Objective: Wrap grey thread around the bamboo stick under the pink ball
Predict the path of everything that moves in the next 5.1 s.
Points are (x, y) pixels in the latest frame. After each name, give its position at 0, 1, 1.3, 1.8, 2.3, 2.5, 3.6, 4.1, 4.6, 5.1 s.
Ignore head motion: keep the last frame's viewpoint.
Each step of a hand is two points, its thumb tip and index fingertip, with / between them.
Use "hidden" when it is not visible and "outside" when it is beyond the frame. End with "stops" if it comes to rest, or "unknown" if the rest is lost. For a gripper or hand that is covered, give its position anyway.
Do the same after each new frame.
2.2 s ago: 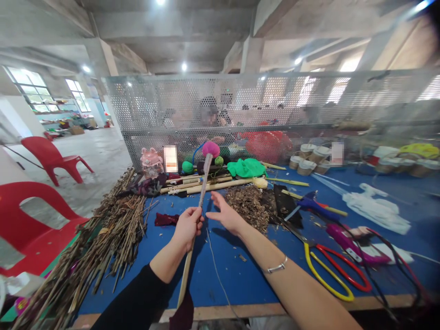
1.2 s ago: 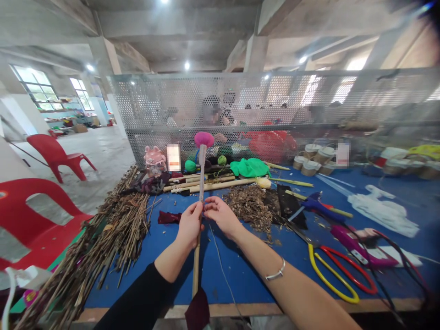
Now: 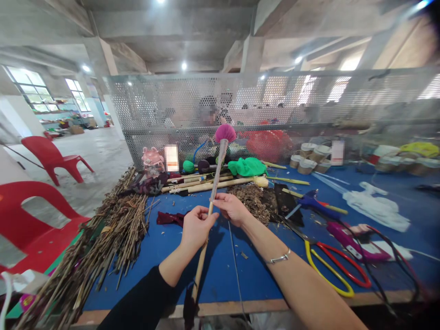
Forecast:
bamboo stick with pink ball: (210, 209) (209, 210) (211, 212) (210, 213) (209, 210) (209, 211) (212, 213) (211, 216) stops
grey thread: (234, 258) (234, 259) (235, 260) (235, 262) (235, 257) (234, 256) (240, 263) (235, 265) (240, 270) (239, 267)
left hand: (217, 212)/(211, 211) (218, 211)/(212, 218) (215, 208)/(215, 214) (214, 209)/(214, 215) (213, 209)/(214, 217) (212, 208)/(213, 218) (215, 209)/(213, 217) (220, 220)/(216, 221) (220, 222)/(216, 221) (217, 216)/(215, 220)
right hand: (211, 202)/(210, 202) (208, 204)/(210, 204) (210, 205)/(211, 205) (209, 204)/(210, 205) (206, 205)/(210, 209) (205, 206)/(211, 210) (212, 204)/(213, 207) (209, 206)/(208, 207) (210, 212)/(209, 210) (212, 208)/(210, 208)

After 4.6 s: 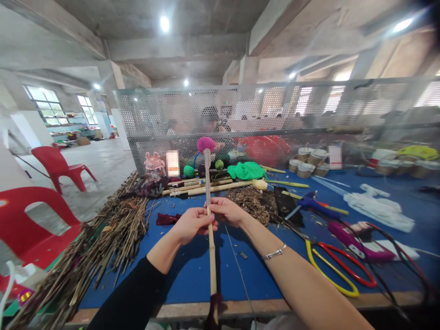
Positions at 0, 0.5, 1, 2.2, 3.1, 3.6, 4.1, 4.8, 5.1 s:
grey thread: (236, 262) (236, 260) (231, 252) (236, 260) stops
left hand: (217, 217)/(214, 219) (214, 212)/(213, 217) (217, 220)/(208, 223) (216, 220)/(208, 222) (217, 220)/(210, 222) (217, 220)/(212, 223) (215, 219)/(211, 220) (215, 218)/(212, 222) (218, 225)/(214, 227)

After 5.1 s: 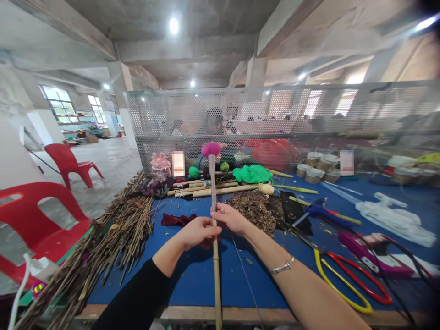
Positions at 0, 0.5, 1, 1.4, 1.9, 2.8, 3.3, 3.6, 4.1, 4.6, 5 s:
grey thread: (243, 270) (242, 271) (241, 267) (241, 270) (242, 262) (240, 259) (243, 265) (242, 265) stops
left hand: (224, 229)/(219, 231) (223, 229)/(218, 229) (223, 226)/(218, 228) (224, 233)/(223, 233) (226, 225)/(225, 229) (224, 227)/(222, 228) (226, 231)/(217, 236) (223, 223)/(224, 227) stops

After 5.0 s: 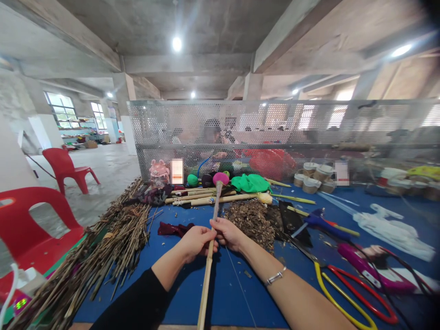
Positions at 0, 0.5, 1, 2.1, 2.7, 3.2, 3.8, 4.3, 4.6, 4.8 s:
bamboo stick with pink ball: (212, 238) (197, 225) (193, 220) (192, 211) (194, 223) (202, 228) (199, 222) (208, 219) (209, 224) (211, 222)
grey thread: (239, 281) (245, 278) (213, 264) (213, 264) (215, 281) (210, 288) (228, 286) stops
left hand: (219, 231)/(215, 239) (202, 213)/(206, 217) (200, 209)/(201, 212) (196, 205)/(198, 214) (196, 216)/(201, 216) (200, 215)/(210, 224) (211, 221)/(207, 218) (209, 216)/(211, 229) (217, 221)/(209, 226) (215, 220)/(211, 230)
right hand: (209, 221)/(214, 226) (211, 218)/(217, 226) outside/(286, 288) unknown

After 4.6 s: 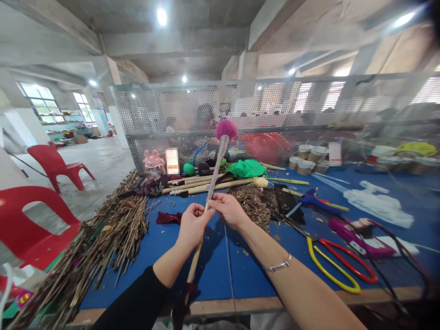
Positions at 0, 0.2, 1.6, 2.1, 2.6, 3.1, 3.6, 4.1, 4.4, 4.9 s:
bamboo stick with pink ball: (206, 210) (209, 209) (210, 214) (210, 213) (209, 214) (209, 214) (212, 217) (210, 215) (211, 214) (207, 213)
left hand: (214, 207)/(206, 212) (212, 206)/(209, 216) (194, 195)/(198, 194) (219, 218)/(212, 219) (217, 218)/(210, 217) (215, 219)/(211, 219) (218, 221)/(212, 221) (220, 219)/(212, 220) (218, 218)/(217, 219) (215, 213)/(211, 213)

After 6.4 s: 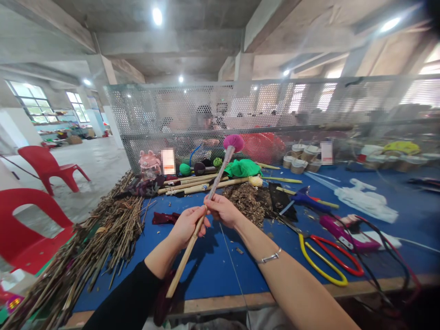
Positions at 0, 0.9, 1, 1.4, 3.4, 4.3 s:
bamboo stick with pink ball: (204, 211) (204, 209) (205, 210) (206, 209) (227, 276) (236, 260)
left hand: (208, 206)/(209, 215) (212, 212)/(207, 219) (209, 208)/(210, 216) (209, 209)/(209, 217) (135, 159)/(154, 156) (171, 187)/(165, 174)
right hand: (204, 201)/(207, 202) (203, 201)/(206, 202) (204, 200)/(206, 201) (204, 200)/(208, 202) (250, 298)/(252, 301) (244, 286)/(249, 300)

